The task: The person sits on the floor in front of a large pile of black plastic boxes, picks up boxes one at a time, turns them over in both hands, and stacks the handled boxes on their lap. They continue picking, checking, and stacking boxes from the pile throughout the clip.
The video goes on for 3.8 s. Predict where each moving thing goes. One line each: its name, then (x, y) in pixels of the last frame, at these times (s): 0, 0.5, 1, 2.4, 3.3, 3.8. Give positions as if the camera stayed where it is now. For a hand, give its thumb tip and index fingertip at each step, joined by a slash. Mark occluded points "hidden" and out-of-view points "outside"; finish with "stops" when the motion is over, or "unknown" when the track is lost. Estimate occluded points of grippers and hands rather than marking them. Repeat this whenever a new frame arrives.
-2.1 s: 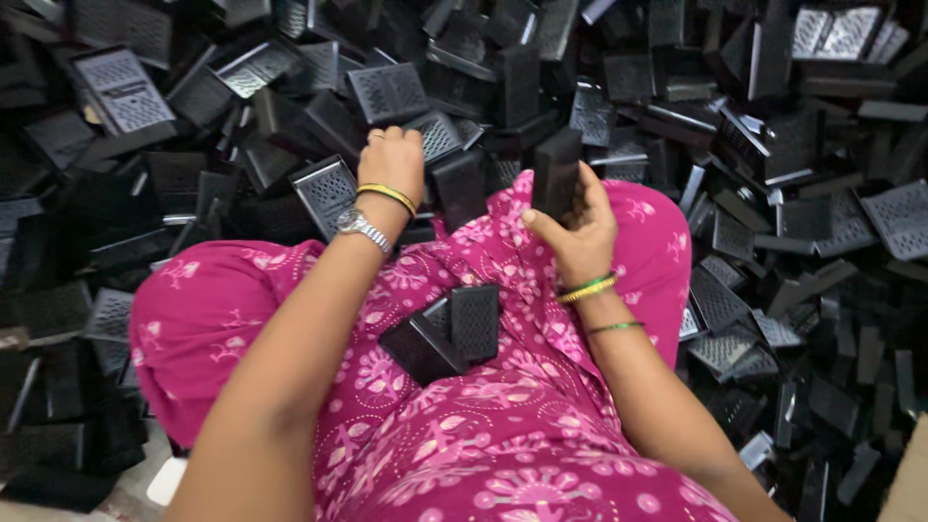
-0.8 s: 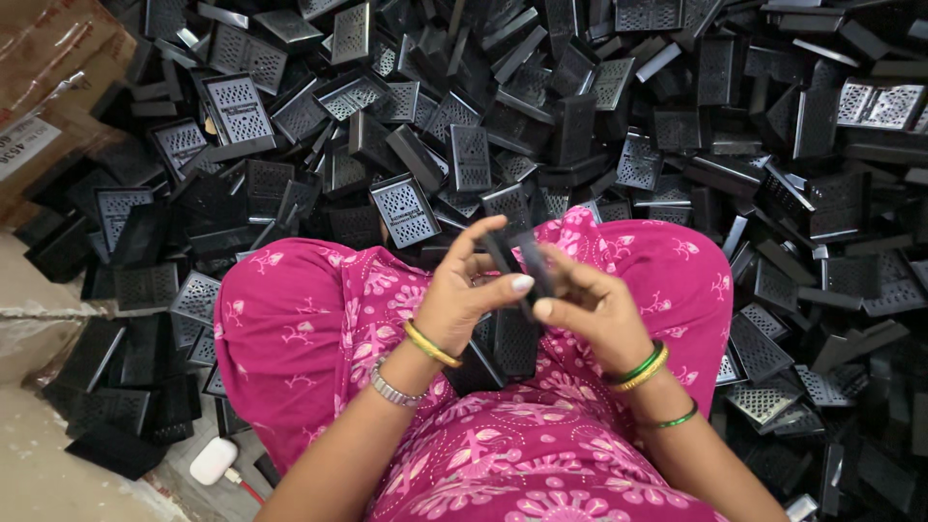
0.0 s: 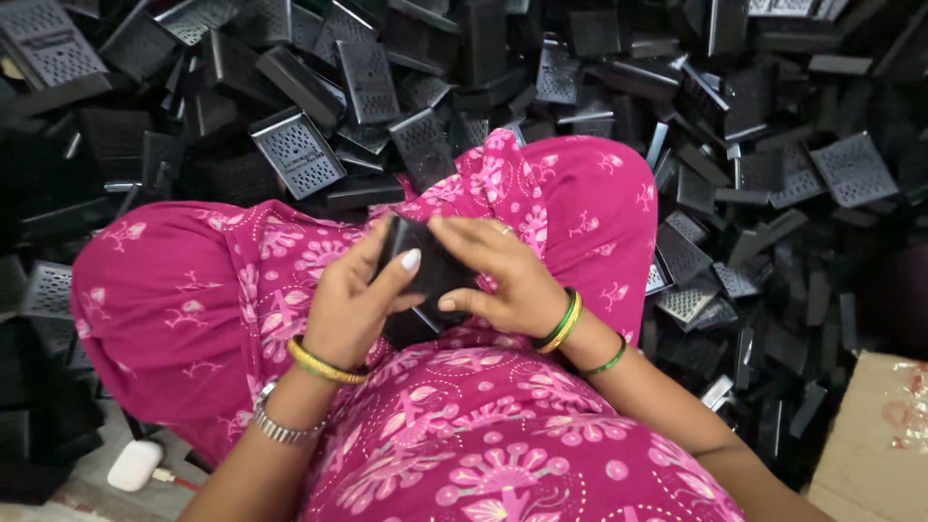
black plastic box: (423, 262) (454, 294) (454, 284) stops
black perforated box half: (406, 265) (450, 298) hidden hidden hidden hidden
black perforated box half: (423, 148) (423, 148) (417, 145) (490, 124) (473, 133) (503, 103)
left hand: (409, 263)/(408, 222) (440, 283)/(441, 273) (381, 255)/(381, 258) (357, 174)/(335, 152) (360, 114)/(351, 76) (243, 148)/(228, 132)
right hand: (453, 302)/(441, 229) (474, 317)/(457, 291) (412, 178)/(437, 128) (483, 143)/(512, 117) (468, 150)/(493, 128) (497, 130)/(518, 110)

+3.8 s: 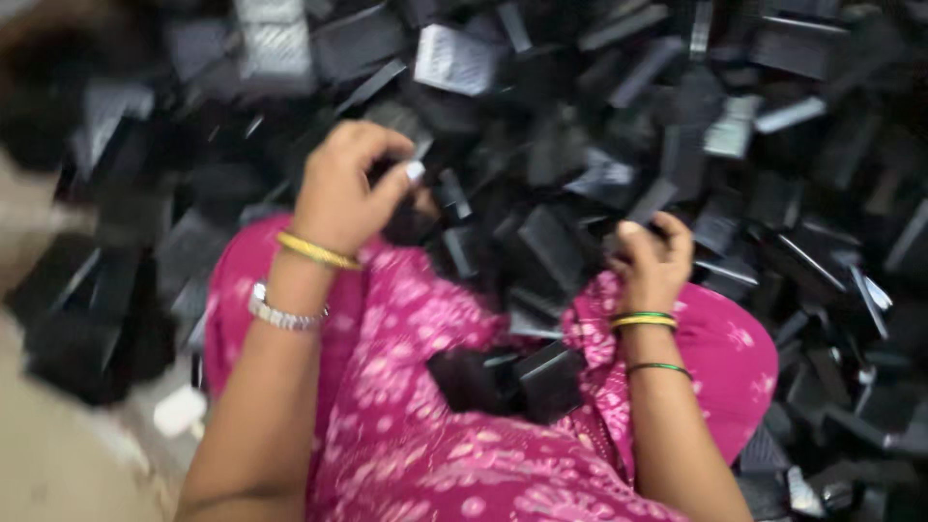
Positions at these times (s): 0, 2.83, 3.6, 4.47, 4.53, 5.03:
black plastic box half: hidden hidden (308, 167) (273, 143) (269, 151) (504, 259)
right hand: (630, 229)/(657, 217) (785, 49)/(806, 66) (626, 55)/(668, 26) unknown

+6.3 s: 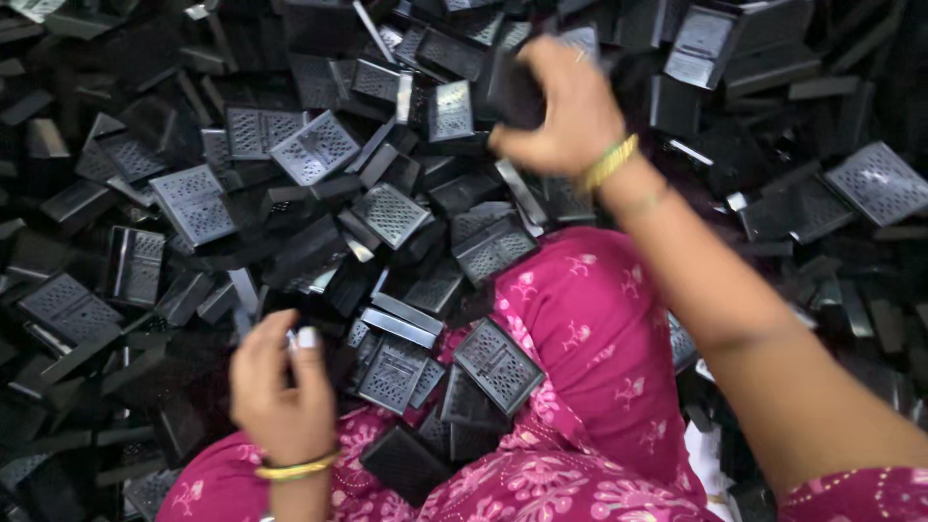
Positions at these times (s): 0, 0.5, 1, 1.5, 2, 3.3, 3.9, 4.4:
black plastic box half: (518, 87) (491, 342) (415, 377) (410, 429) (412, 280) hidden hidden hidden
black perforated box half: hidden hidden hidden hidden hidden hidden (349, 372) (336, 386)
left hand: (305, 337)/(287, 317) (447, 386)/(415, 317) (417, 402)/(376, 341) (414, 446)/(402, 398) (398, 392)/(381, 356) (139, 385)/(84, 372) (307, 374)/(364, 343) (281, 400)/(318, 343)
right hand: (498, 138)/(524, 65) (497, 404)/(439, 320) (448, 412)/(418, 349) (450, 444)/(425, 370) (444, 295)/(428, 266) (402, 248)/(409, 217) (442, 160)/(441, 102) (456, 157)/(458, 134)

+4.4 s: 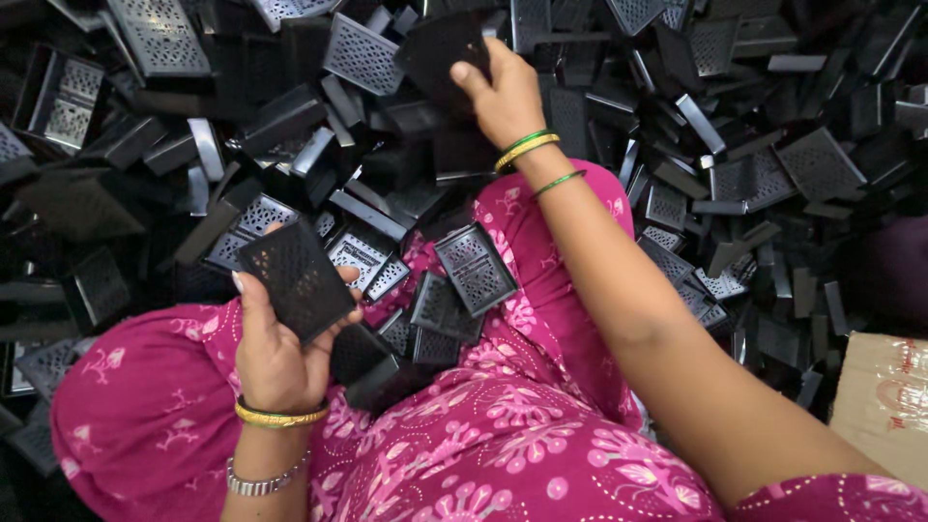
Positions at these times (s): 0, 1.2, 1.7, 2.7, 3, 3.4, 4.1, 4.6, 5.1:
black perforated box half: (297, 278) (331, 280) (346, 279) (367, 250) (356, 258) (363, 269) (316, 329) (367, 330) (392, 336)
black perforated box half: (442, 58) (376, 247) (367, 326) (426, 356) (436, 347) (429, 389) (465, 331) (501, 315) (501, 315)
left hand: (236, 279)/(282, 233) (328, 293)/(300, 240) (375, 298)/(301, 221) (400, 274)/(329, 193) (387, 283)/(313, 192) (395, 286)/(317, 201) (305, 305)/(304, 308) (381, 325)/(351, 306) (399, 370)/(386, 313)
right hand: (456, 71)/(461, 48) (412, 299)/(390, 231) (381, 348)/(360, 244) (439, 305)/(413, 222) (439, 289)/(420, 207) (433, 302)/(410, 226) (431, 306)/(393, 250) (433, 360)/(397, 288) (453, 374)/(418, 298)

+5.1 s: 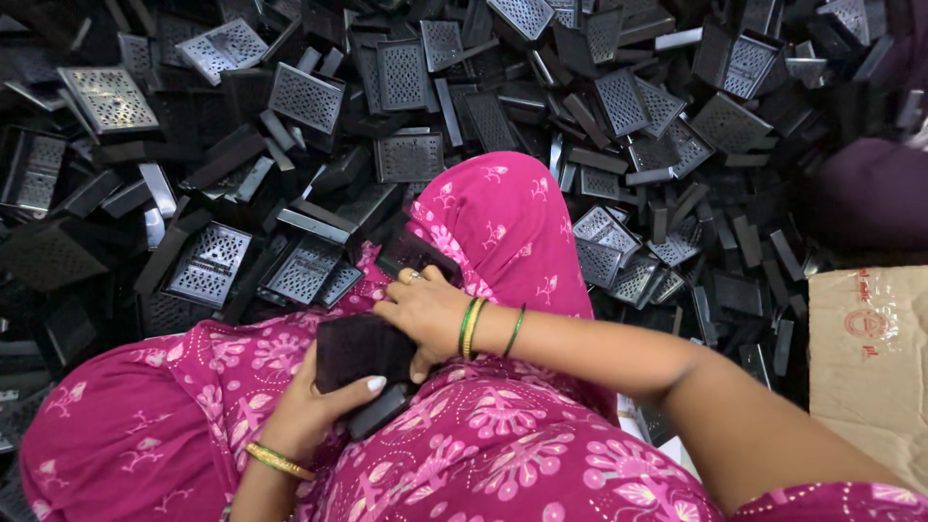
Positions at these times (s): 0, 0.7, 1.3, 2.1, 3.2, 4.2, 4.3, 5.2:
black perforated box half: (362, 355) (380, 364) (362, 369) (318, 332) (394, 276) hidden hidden hidden
black plastic box: (380, 410) (462, 330) (543, 251) hidden hidden hidden hidden hidden
black plastic box: hidden hidden (403, 346) (390, 369) (427, 324) hidden hidden hidden
left hand: (372, 387)/(356, 336) (393, 421)/(372, 326) (401, 406)/(402, 344) (366, 371)/(364, 333) (380, 318)/(366, 261) (309, 304)/(313, 283) (314, 301)/(318, 282) (292, 314)/(298, 298)
right hand: (428, 383)/(383, 314) (428, 383)/(380, 324) (537, 295)/(556, 225) (660, 242)/(675, 200) (421, 355)/(404, 296) (885, 215)/outside (896, 207)/outside unknown

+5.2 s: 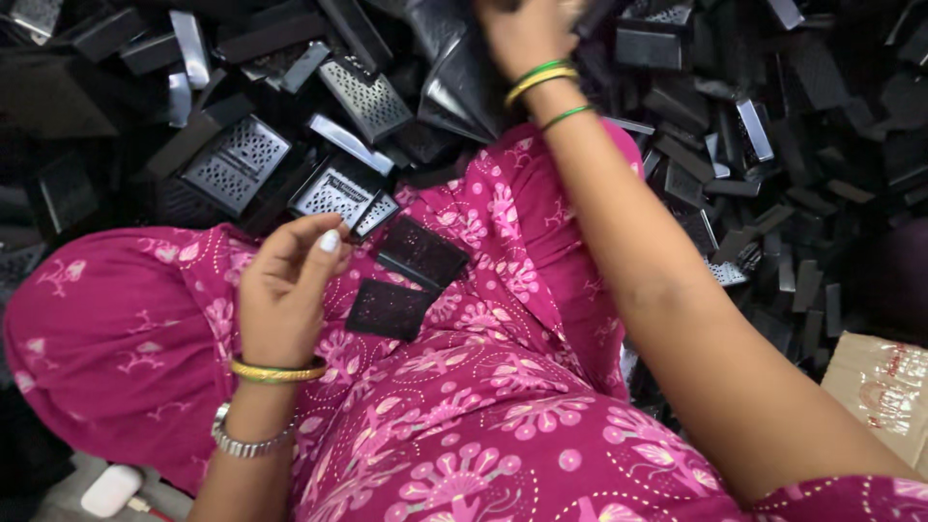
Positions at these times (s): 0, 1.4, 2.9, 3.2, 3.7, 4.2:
black plastic box half: hidden (259, 252) (392, 224) (365, 222) (362, 229) (281, 246)
black plastic box half: hidden (355, 123) (403, 187) (426, 174) (397, 229) (382, 280)
left hand: (327, 239)/(333, 220) (183, 254)/(214, 195) (406, 247)/(375, 182) (388, 247)/(340, 169) (397, 244)/(343, 161) (239, 248)/(226, 210)

